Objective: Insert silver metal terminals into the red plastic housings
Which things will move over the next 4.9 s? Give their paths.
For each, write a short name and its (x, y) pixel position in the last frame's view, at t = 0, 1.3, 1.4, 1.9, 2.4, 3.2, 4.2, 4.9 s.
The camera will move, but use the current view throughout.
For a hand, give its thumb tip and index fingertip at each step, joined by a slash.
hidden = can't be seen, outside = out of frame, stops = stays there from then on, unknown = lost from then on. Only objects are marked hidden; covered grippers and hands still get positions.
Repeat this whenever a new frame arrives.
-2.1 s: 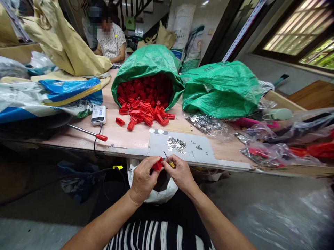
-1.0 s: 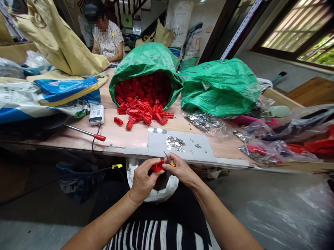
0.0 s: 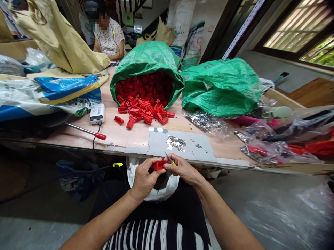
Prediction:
red plastic housing: (159, 165) (152, 159) (152, 160) (152, 161) (154, 161) (155, 163) (154, 158) (154, 150)
small yellow-handled screwdriver: (171, 160) hidden hidden hidden (167, 153) (167, 156) (167, 157) (163, 156)
left hand: (164, 169)/(162, 160) (155, 164)/(153, 153) (155, 164)/(153, 153) (155, 165)/(153, 154) (158, 165)/(156, 156) (160, 166)/(157, 157) (158, 162)/(157, 154) (155, 155)/(160, 144)
right hand: (163, 164)/(166, 163) (171, 143)/(169, 142) (170, 143)/(169, 142) (172, 142)/(170, 141) (161, 155)/(163, 157) (159, 156)/(162, 160) (164, 156)/(161, 158) (163, 157)/(160, 156)

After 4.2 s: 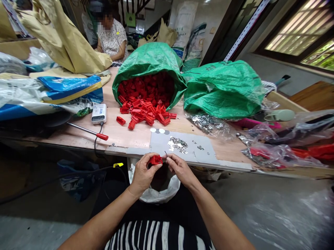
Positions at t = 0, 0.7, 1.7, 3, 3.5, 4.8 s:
red plastic housing: (156, 160) (156, 152) (155, 152) (155, 157) (157, 165) (156, 173)
small yellow-handled screwdriver: (169, 158) (165, 157) (165, 157) (170, 162) (169, 166) (170, 161)
left hand: (160, 163)/(159, 155) (157, 156)/(162, 146) (157, 156)/(160, 148) (160, 161)/(158, 152) (154, 159)/(158, 159) (156, 169)/(156, 167)
right hand: (166, 157)/(163, 159) (165, 158)/(162, 157) (164, 158)/(162, 157) (169, 163)/(166, 159) (165, 169)/(159, 158) (165, 161)/(162, 160)

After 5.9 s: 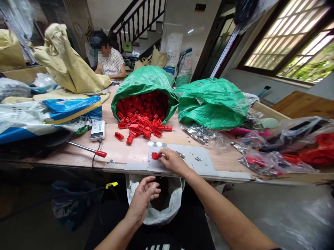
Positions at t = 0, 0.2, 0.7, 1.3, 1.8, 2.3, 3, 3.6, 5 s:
red plastic housing: (156, 156) (154, 175) (159, 184) (158, 184) (158, 179) (157, 178) (156, 179) (159, 181) (153, 179)
small yellow-handled screwdriver: hidden hidden (200, 160) (204, 161) (204, 163) (178, 172) (169, 176) (171, 174) (173, 157)
left hand: (156, 183)/(154, 178) (157, 180)/(152, 170) (158, 183)/(157, 180) (159, 184)/(156, 181) (162, 183)/(157, 175) (162, 182)/(159, 172) (162, 183)/(159, 173) (164, 186)/(162, 175) (159, 183)/(155, 176)
right hand: (160, 158)/(158, 156) (159, 179)/(156, 178) (197, 162)/(195, 161) (202, 164)/(200, 164) (202, 165)/(202, 166) (177, 172)/(175, 172) (166, 177)/(161, 175) (165, 177)/(168, 177) (172, 160)/(172, 160)

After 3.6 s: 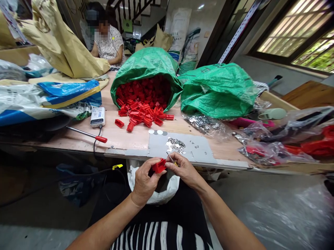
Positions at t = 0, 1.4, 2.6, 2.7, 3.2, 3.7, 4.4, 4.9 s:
red plastic housing: (159, 166) (154, 164) (155, 164) (155, 164) (155, 165) (154, 160) stops
small yellow-handled screwdriver: (172, 160) (174, 145) (178, 144) (178, 144) (176, 145) (171, 155) (170, 159) (169, 163)
left hand: (164, 171)/(162, 160) (159, 168)/(155, 161) (160, 168)/(157, 162) (160, 168)/(157, 162) (160, 167)/(157, 161) (157, 163)/(154, 150) (157, 162)/(156, 149) (157, 160)/(155, 149)
right hand: (165, 163)/(168, 162) (173, 148)/(173, 148) (175, 146)/(174, 146) (175, 146)/(174, 146) (175, 147)/(174, 147) (165, 158)/(166, 157) (163, 160)/(166, 160) (164, 166)/(163, 162)

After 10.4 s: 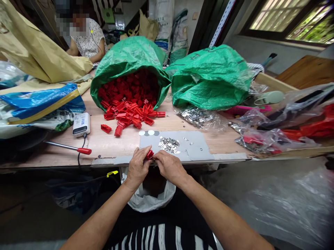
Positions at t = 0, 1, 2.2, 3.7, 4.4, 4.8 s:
red plastic housing: (149, 154) (150, 155) (147, 168) (152, 190) hidden hidden
left hand: (150, 158)/(152, 146) (151, 159)/(152, 146) (149, 165)/(146, 158) (150, 182)/(148, 189) (148, 180)/(147, 174) (150, 182)/(148, 177)
right hand: (157, 160)/(152, 159) (161, 161)/(156, 159) (161, 168)/(157, 161) (152, 196)/(155, 189) (152, 146)/(149, 139) (154, 128)/(152, 123)

